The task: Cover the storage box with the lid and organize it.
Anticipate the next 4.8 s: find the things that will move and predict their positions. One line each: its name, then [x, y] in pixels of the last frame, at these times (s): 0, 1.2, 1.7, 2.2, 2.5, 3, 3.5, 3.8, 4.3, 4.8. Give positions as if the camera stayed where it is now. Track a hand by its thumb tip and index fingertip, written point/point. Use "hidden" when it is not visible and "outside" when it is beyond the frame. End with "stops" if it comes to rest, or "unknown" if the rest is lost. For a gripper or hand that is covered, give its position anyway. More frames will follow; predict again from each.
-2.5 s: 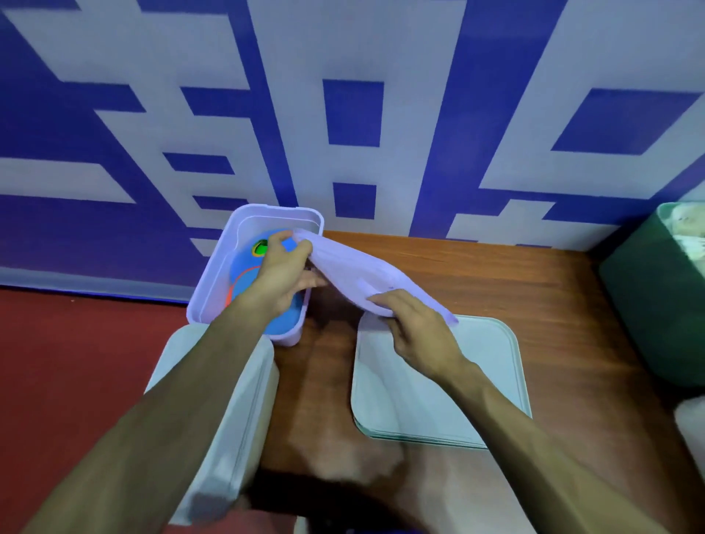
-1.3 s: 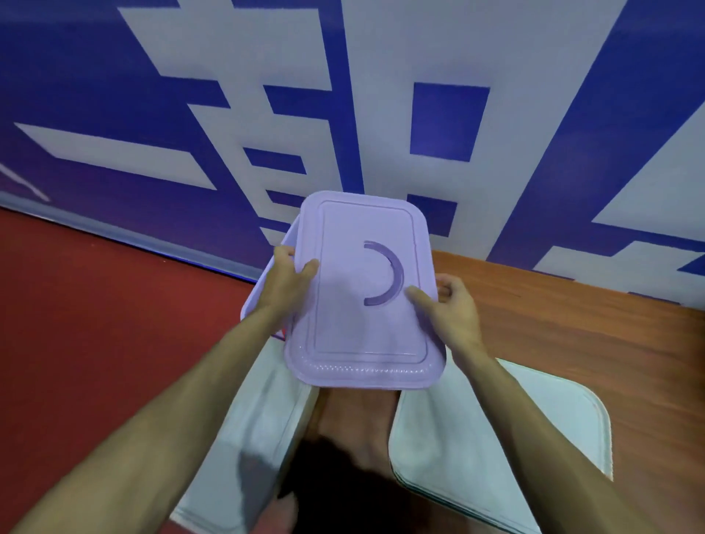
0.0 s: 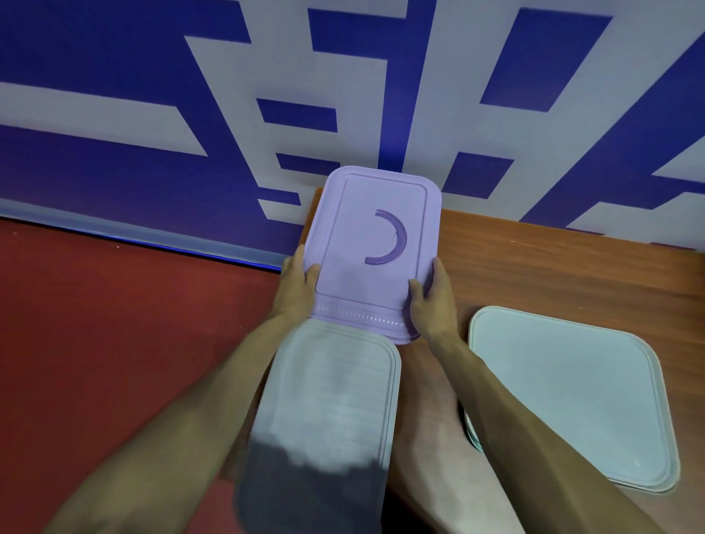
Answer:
white plastic lid: [573, 394] [573, 394] [577, 398] [575, 394] [608, 381] outside outside outside outside outside
left hand: [314, 261]/[300, 241] [487, 296]/[505, 283] [493, 356]/[479, 326] [479, 347]/[471, 331] [490, 325]/[486, 316] outside/[700, 277] outside outside outside outside
right hand: [414, 281]/[432, 261] [548, 333]/[540, 331] [675, 380]/[662, 364] [676, 376]/[669, 365] outside outside outside outside outside outside

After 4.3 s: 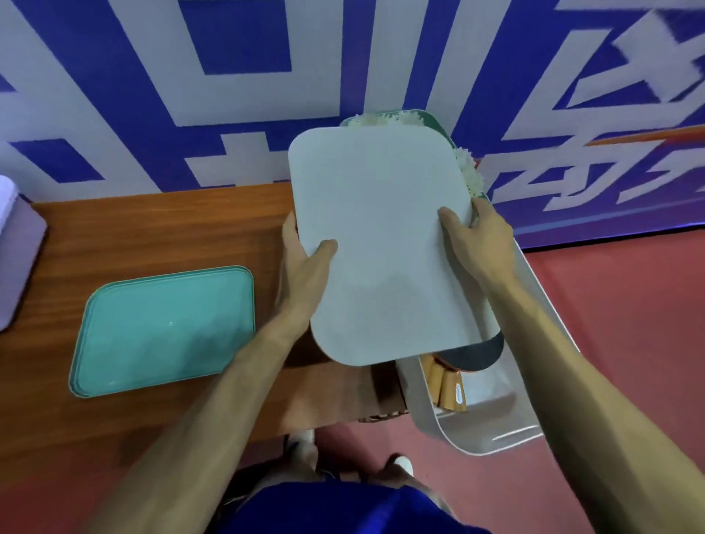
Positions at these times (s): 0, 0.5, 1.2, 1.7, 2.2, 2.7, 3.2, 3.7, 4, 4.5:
white plastic lid: [386, 242] [497, 342] [482, 333] [477, 333] [475, 329] [466, 328] [467, 315] stops
left hand: [332, 243]/[309, 208] [447, 343]/[423, 305] [439, 328]/[419, 304] [424, 322]/[407, 302] [435, 336]/[419, 317] [428, 336]/[414, 321] [418, 320]/[389, 292] [271, 287]/[285, 279] [140, 310]/[151, 302] [106, 354]/[79, 340]
right hand: [448, 206]/[463, 197] [568, 334]/[574, 287] [552, 325]/[553, 292] [545, 315]/[547, 282] [547, 312]/[545, 285] [543, 315]/[540, 287] [529, 304]/[521, 279] [331, 284]/[323, 277] [228, 295]/[233, 286] [242, 310]/[252, 304]

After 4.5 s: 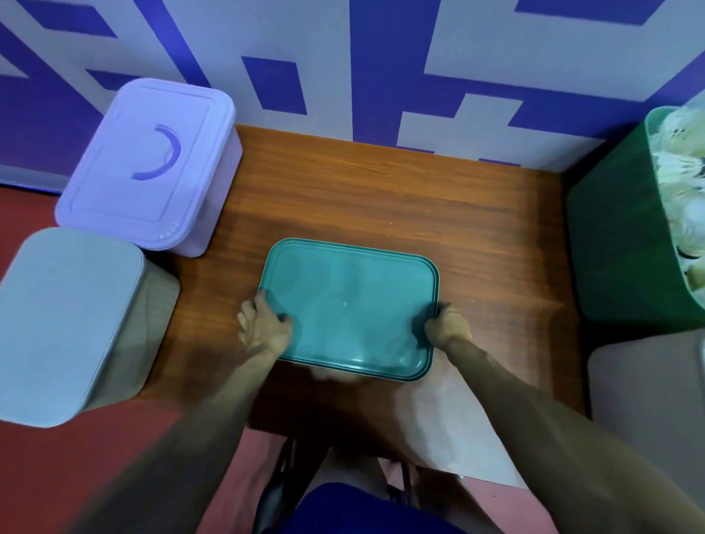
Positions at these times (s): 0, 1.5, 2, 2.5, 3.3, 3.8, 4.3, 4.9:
teal plastic lid: [347, 308] outside outside outside outside outside outside outside
left hand: [287, 318]/[264, 292] [675, 269]/[646, 200] outside outside outside/[693, 210] outside/[684, 218] [702, 263]/[688, 224] outside/[681, 180]
right hand: [434, 321]/[438, 313] outside outside outside outside outside outside outside

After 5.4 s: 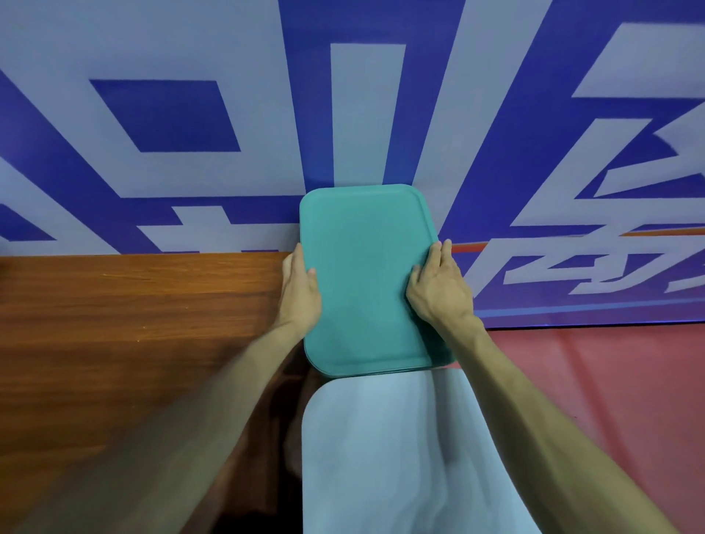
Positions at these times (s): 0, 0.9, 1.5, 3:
right hand: [422, 267]/[440, 244] [418, 266]/[436, 246] [427, 276]/[437, 256] [439, 281]/[443, 253]

